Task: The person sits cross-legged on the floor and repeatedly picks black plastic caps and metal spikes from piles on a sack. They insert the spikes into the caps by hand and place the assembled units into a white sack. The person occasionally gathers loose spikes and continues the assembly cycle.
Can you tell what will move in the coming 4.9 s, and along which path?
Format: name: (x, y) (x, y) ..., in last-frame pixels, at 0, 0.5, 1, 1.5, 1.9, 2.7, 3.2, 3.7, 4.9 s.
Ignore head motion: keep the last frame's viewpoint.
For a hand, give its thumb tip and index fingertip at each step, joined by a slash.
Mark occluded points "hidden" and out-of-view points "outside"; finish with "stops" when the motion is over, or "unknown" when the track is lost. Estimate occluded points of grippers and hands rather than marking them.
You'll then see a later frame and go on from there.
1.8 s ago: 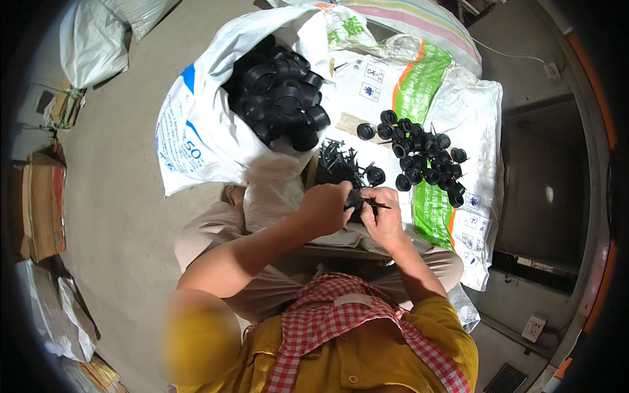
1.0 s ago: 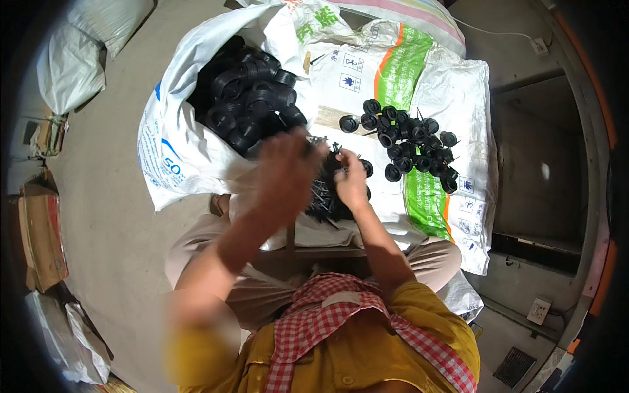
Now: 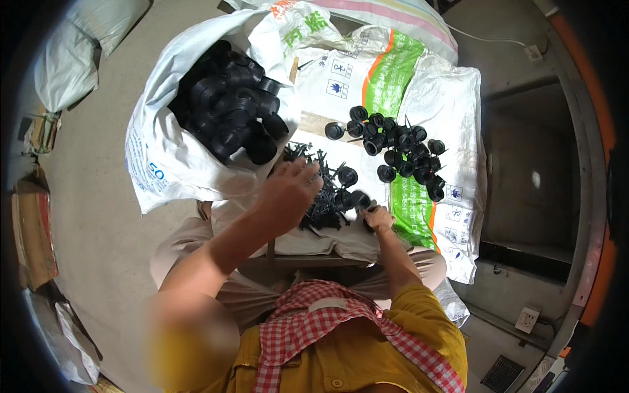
white woven sack of black caps: (211, 110) (211, 110) (211, 110) (206, 112) (186, 102) (200, 113) stops
black plastic caps on a spike: (366, 208) (321, 214) (317, 205) hidden hidden hidden hidden hidden hidden
black plastic caps on a spike: hidden hidden hidden hidden hidden (357, 128) (341, 160) (322, 194) (288, 158)
left hand: (305, 202)/(316, 180) (315, 222)/(315, 210) (324, 208)/(331, 185) (187, 110)/(169, 73) (149, 110)/(126, 90) (264, 162)/(264, 130) (284, 168)/(287, 142) (327, 207)/(312, 191) (291, 179)/(299, 162)
right hand: (360, 211)/(373, 206) (328, 227)/(331, 225) (338, 179)/(337, 172) (291, 117)/(286, 120) (262, 96)/(260, 86) (364, 135)/(369, 110) (331, 169)/(336, 161) (338, 210)/(335, 200) (331, 190)/(330, 181)

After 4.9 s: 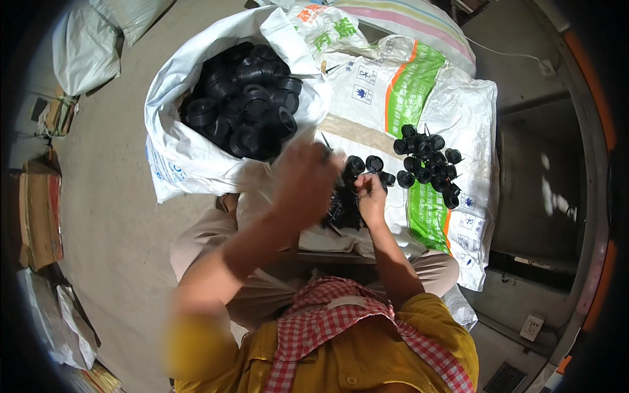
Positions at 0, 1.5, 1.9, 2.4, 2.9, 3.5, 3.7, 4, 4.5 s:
black plastic caps on a spike: (354, 166) (354, 206) (275, 111) hidden hidden hidden hidden hidden hidden
black plastic caps on a spike: (386, 180) (386, 180) (386, 180) (387, 177) (350, 199) hidden hidden hidden hidden
black plastic caps on a spike: hidden hidden hidden hidden hidden (373, 264) (353, 240) (374, 281) (347, 211)
left hand: (324, 174)/(332, 158) (352, 202)/(357, 182) (280, 142)/(293, 104) (312, 151)/(320, 106) (349, 197)/(345, 189) (346, 247)/(348, 242) (341, 228)/(345, 221) (332, 223)/(345, 216) (350, 215)/(346, 180)
right hand: (353, 190)/(353, 181) (377, 183)/(364, 177) (329, 190)/(347, 165) (385, 182)/(393, 175) (348, 217)/(359, 193) (365, 255)/(352, 257) (352, 238)/(344, 236) (378, 266)/(373, 280) (360, 185)/(351, 177)

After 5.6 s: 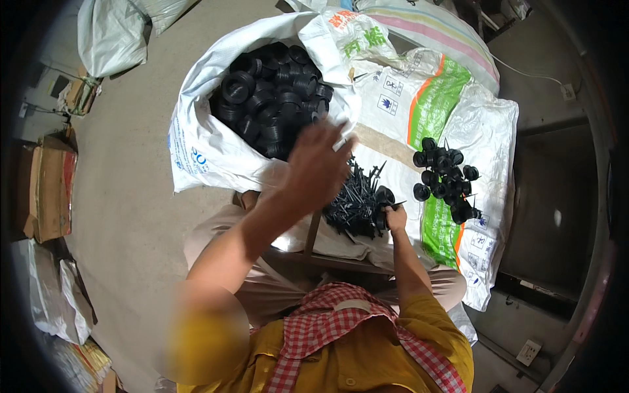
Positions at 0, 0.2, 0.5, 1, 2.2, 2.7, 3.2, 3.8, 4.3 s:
black plastic caps on a spike: (384, 214) (373, 197) (372, 219) (375, 216) hidden hidden hidden hidden hidden
cluster of black plastic caps: (445, 176) (445, 176) (445, 176) (445, 176) (445, 180) (421, 164) stops
large bunch of black spikes: (354, 199) (354, 199) (354, 199) (354, 199) (354, 199) (354, 199) (354, 199) (365, 177) (345, 190)
left hand: (345, 168)/(350, 139) (373, 205)/(366, 170) (362, 223)/(369, 210) (369, 202)/(378, 186) (327, 156)/(340, 119) (335, 167)/(345, 137) (343, 174)/(352, 148) (342, 223)/(357, 200) (337, 224)/(353, 204)
right hand: (384, 207)/(388, 206) (380, 210)/(383, 205) (370, 234)/(371, 230) (407, 207)/(394, 206) (458, 200)/(472, 203) (431, 163)/(442, 155) (411, 167)/(421, 155) (350, 161)/(357, 142) (308, 176)/(311, 153)

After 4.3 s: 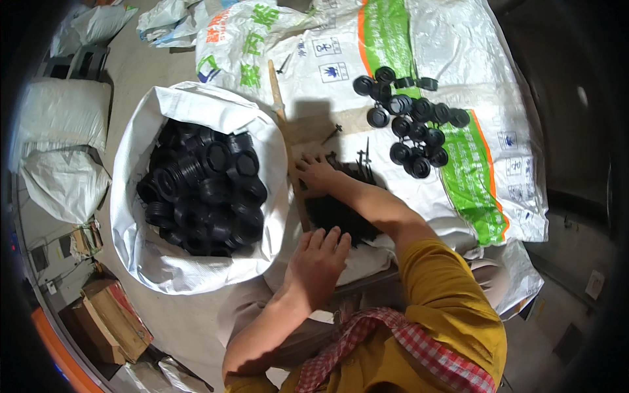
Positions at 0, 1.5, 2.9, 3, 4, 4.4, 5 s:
large bunch of black spikes: (342, 201) (419, 264) (351, 197) (348, 197) (343, 173) (393, 160) (578, 295)
left hand: (340, 265)/(346, 236) (493, 279)/(504, 279) (322, 191)/(298, 190) (322, 189)/(299, 190) (344, 179)/(334, 169) (383, 173)/(370, 150) (566, 283)/(572, 256)
right hand: (302, 197)/(293, 170) (508, 305)/(507, 301) (378, 185)/(391, 174) (377, 184)/(392, 172) (352, 177)/(360, 158) (396, 179)/(409, 141) (565, 287)/(579, 269)

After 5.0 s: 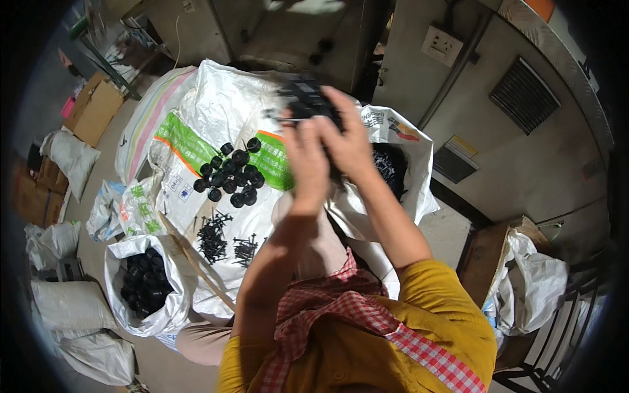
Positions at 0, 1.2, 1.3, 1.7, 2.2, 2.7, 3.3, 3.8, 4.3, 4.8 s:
bunch of black spikes: (213, 237) (196, 232) (194, 233) (194, 231) (195, 226) (220, 245) (217, 244) (207, 235) (202, 236) (181, 215)
left hand: (305, 124)/(296, 109) (210, 230)/(199, 232) (205, 223)/(193, 224) (180, 207)/(171, 209) (185, 213)/(182, 216) (242, 248)/(236, 244) (254, 250)/(230, 251) (252, 253)/(222, 245) (241, 247)/(224, 238) (211, 231)/(182, 216)
right hand: (317, 123)/(324, 95) (227, 224)/(227, 206) (225, 226)/(224, 208) (225, 236)/(225, 215) (224, 232)/(223, 212) (242, 245)/(236, 238) (264, 242)/(243, 227) (258, 237)/(231, 221) (245, 247)/(231, 231) (212, 226)/(195, 212)

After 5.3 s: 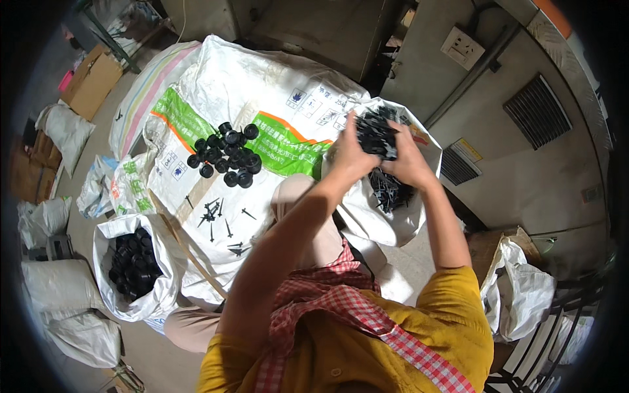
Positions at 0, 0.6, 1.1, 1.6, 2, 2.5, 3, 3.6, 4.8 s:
small bunch of black spikes: (211, 212) (211, 212) (211, 212) (210, 215) (217, 233) (224, 238) (228, 241) (225, 242) (211, 212)
left hand: (367, 158)/(340, 117) (273, 226)/(271, 212) (218, 270)/(211, 251) (221, 271)/(215, 253) (234, 273)/(227, 258) (241, 275)/(234, 261) (245, 277)/(239, 262) (246, 274)/(240, 261) (243, 270)/(239, 258)
right hand: (376, 167)/(379, 123) (269, 185)/(260, 171) (203, 219)/(193, 210) (218, 222)/(214, 202) (239, 250)/(221, 238) (248, 252)/(229, 242) (261, 249)/(231, 247) (242, 242)/(229, 241) (221, 216)/(218, 208)

